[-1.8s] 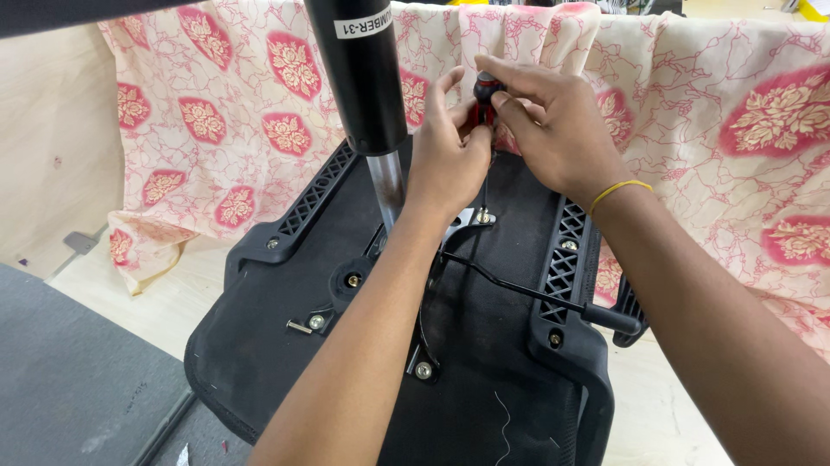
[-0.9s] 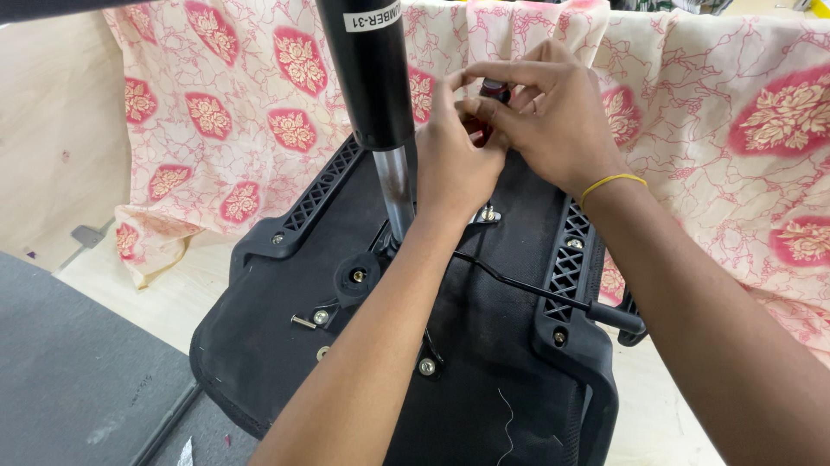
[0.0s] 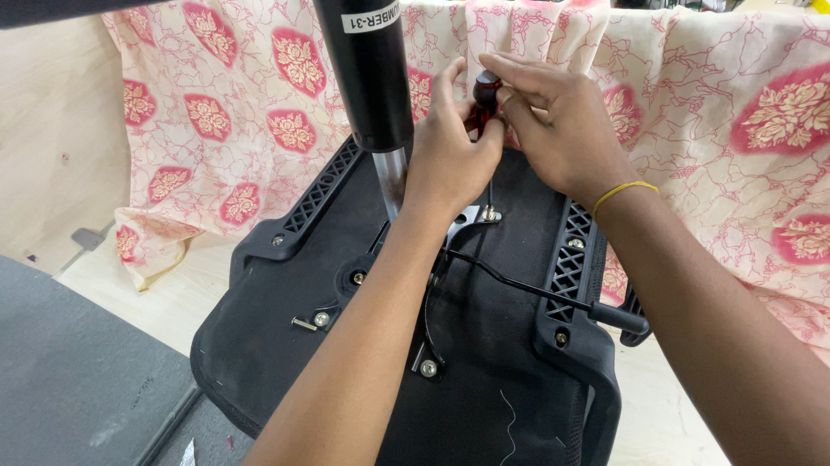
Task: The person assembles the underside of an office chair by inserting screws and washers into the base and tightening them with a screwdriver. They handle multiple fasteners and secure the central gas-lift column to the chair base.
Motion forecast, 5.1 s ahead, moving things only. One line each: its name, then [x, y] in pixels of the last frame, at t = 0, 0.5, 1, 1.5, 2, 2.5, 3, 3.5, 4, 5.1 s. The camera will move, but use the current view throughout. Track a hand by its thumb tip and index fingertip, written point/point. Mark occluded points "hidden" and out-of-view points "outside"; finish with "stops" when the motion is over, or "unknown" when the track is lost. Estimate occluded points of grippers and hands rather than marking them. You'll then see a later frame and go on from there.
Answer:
left hand: [503, 115]/[458, 57] [504, 123]/[489, 100] [517, 118]/[493, 101] [521, 123]/[491, 107] [515, 121]/[491, 98] [510, 117]/[477, 87] [507, 123]/[491, 81] [509, 120]/[491, 93] [501, 126]/[485, 90] [496, 129]/[475, 86]
right hand: [502, 100]/[483, 60] [499, 98]/[478, 59] [501, 90]/[483, 63] [496, 97]/[484, 66] [499, 94]/[484, 63] [500, 96]/[489, 60] [506, 102]/[494, 69] [501, 105]/[493, 67] [495, 104]/[491, 74] [494, 127]/[477, 77]

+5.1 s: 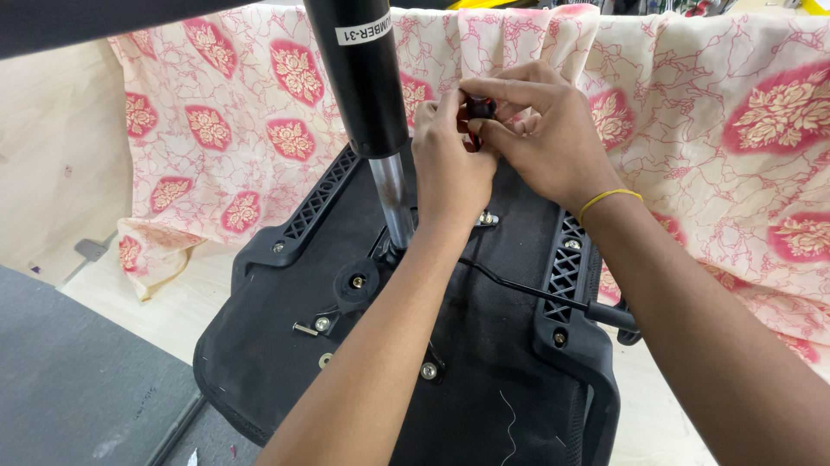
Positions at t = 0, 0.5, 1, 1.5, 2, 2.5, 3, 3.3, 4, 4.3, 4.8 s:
left hand: [489, 134]/[468, 93] [496, 127]/[472, 91] [497, 129]/[466, 90] [505, 126]/[464, 84] [512, 132]/[472, 99] [503, 131]/[477, 97] [495, 132]/[462, 69] [504, 132]/[488, 106] [490, 142]/[452, 81] [504, 136]/[459, 87] [486, 129]/[460, 83]
right hand: [486, 132]/[469, 84] [487, 112]/[474, 83] [475, 118]/[466, 85] [482, 108]/[473, 80] [489, 106]/[478, 78] [488, 107]/[474, 82] [485, 108]/[471, 76] [481, 111]/[474, 88] [477, 105]/[469, 81] [469, 114]/[462, 97] [488, 105]/[476, 86]

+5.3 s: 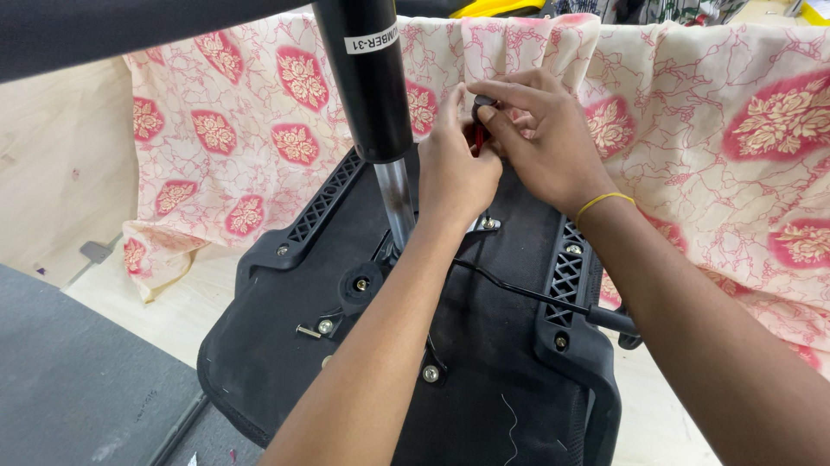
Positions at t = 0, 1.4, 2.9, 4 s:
red and black screwdriver: [480, 132] [503, 126] [499, 127] [496, 127]
left hand: [495, 136]/[458, 86] [520, 121]/[498, 78] [505, 131]/[499, 99] [502, 132]/[487, 92]
right hand: [484, 115]/[473, 87] [514, 106]/[496, 78] [494, 101]/[486, 72] [494, 101]/[475, 74]

